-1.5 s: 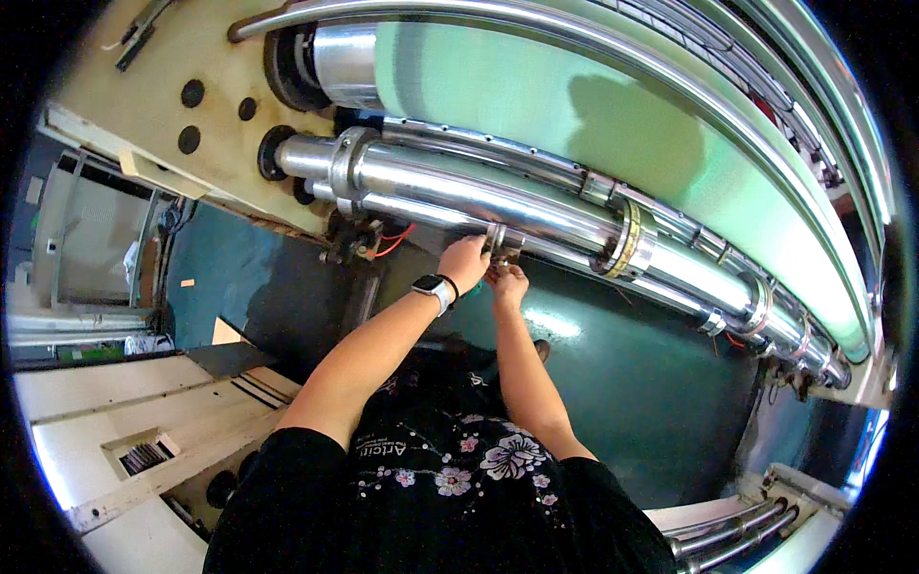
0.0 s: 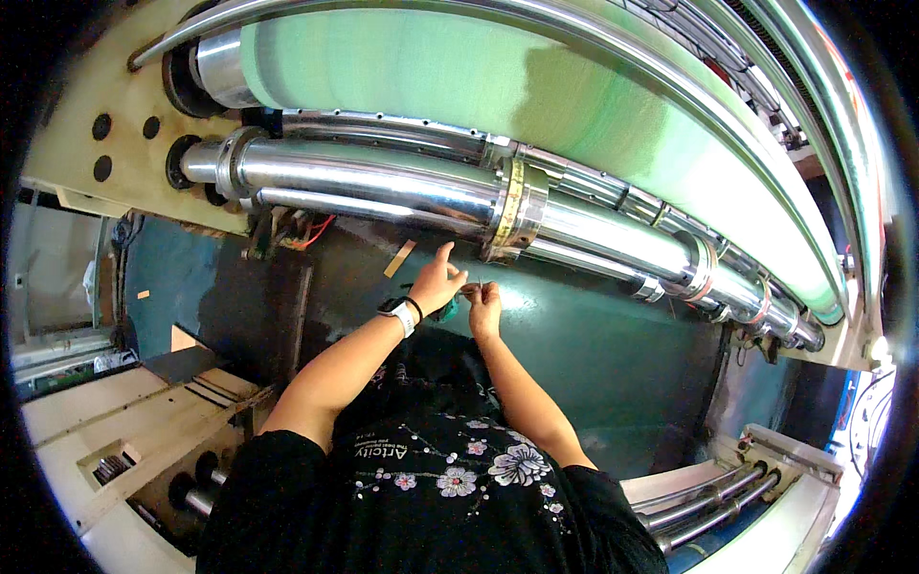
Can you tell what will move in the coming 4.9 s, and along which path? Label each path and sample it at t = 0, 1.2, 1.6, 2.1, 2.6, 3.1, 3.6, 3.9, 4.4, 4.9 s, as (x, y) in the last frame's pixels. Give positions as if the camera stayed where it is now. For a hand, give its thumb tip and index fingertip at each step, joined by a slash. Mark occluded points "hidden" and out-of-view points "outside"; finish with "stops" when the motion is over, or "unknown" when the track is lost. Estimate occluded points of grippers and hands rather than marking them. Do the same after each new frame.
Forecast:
teal tape measure: (445, 309) (428, 273) (433, 258) stops
metal hex key: hidden (645, 327) (635, 331) (474, 306) (465, 278) (470, 275) stops
left hand: (465, 274)/(451, 242) (460, 255)/(449, 260) (463, 234)/(456, 231) stops
right hand: (477, 285)/(478, 289) (666, 290)/(665, 296) (664, 295)/(661, 297) (513, 258)/(485, 260) (510, 248)/(486, 237) (514, 251)/(490, 239) stops

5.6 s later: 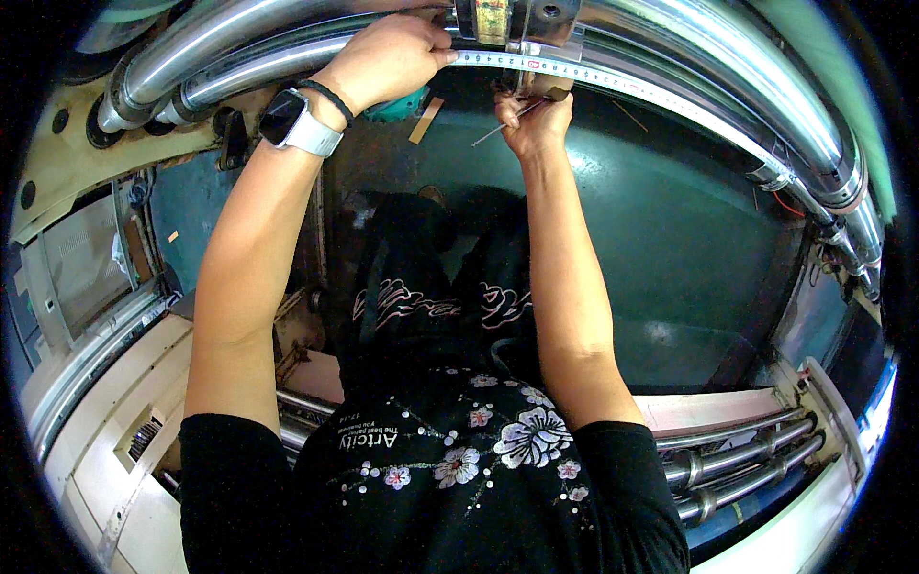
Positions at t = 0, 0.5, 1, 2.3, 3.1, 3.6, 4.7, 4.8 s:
teal tape measure: (398, 106) (400, 105) hidden (298, 301) hidden hidden hidden hidden
metal hex key: (500, 128) (500, 135) (533, 245) (554, 112) (522, 112) (521, 108) (706, 36) (712, 28)
large steel collar with yellow band: (515, 20) (515, 20) (515, 20) (515, 20) (515, 20) (515, 20) outside outside
left hand: (455, 57)/(442, 50) (451, 57)/(440, 50) (456, 71)/(436, 71) (313, 301)/(299, 296) (308, 304)/(293, 299) (312, 298)/(292, 277) (507, 19)/outside (513, 24)/outside
right hand: (550, 81)/(528, 71) (556, 77)/(521, 71) (529, 250)/(535, 254) (566, 116)/(586, 117) (506, 113)/(505, 109) (510, 104)/(502, 107) (663, 55)/(643, 58) (671, 38)/(651, 40)

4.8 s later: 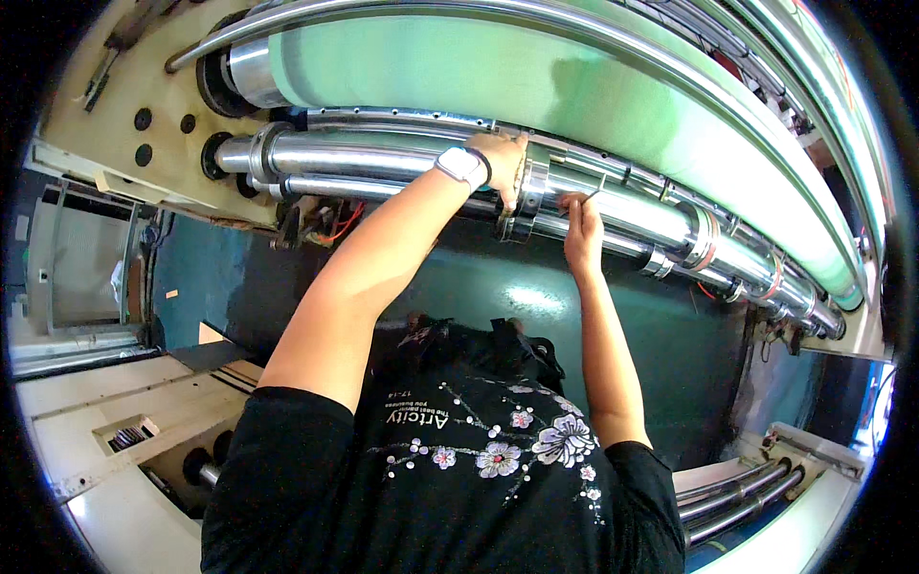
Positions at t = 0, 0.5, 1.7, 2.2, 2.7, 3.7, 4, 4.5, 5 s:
teal tape measure: hidden hidden hidden (490, 195) hidden hidden hidden (442, 256) (451, 237)
metal hex key: (593, 194) (566, 181) (536, 153) (537, 148) (559, 212) hidden hidden hidden hidden
left hand: (505, 204)/(519, 136) (508, 208)/(522, 137) (511, 209)/(520, 147) (513, 205)/(519, 148) (514, 210)/(526, 137) (514, 211)/(520, 141) (402, 253)/(391, 202) (465, 215)/(466, 238) (471, 192)/(466, 217)
right hand: (572, 205)/(564, 207) (570, 206)/(567, 206) (543, 168)/(545, 154) (543, 162)/(546, 154) (571, 220)/(568, 215) (526, 232)/(515, 239) (493, 203)/(471, 208) (502, 202)/(494, 229) (501, 195)/(493, 221)

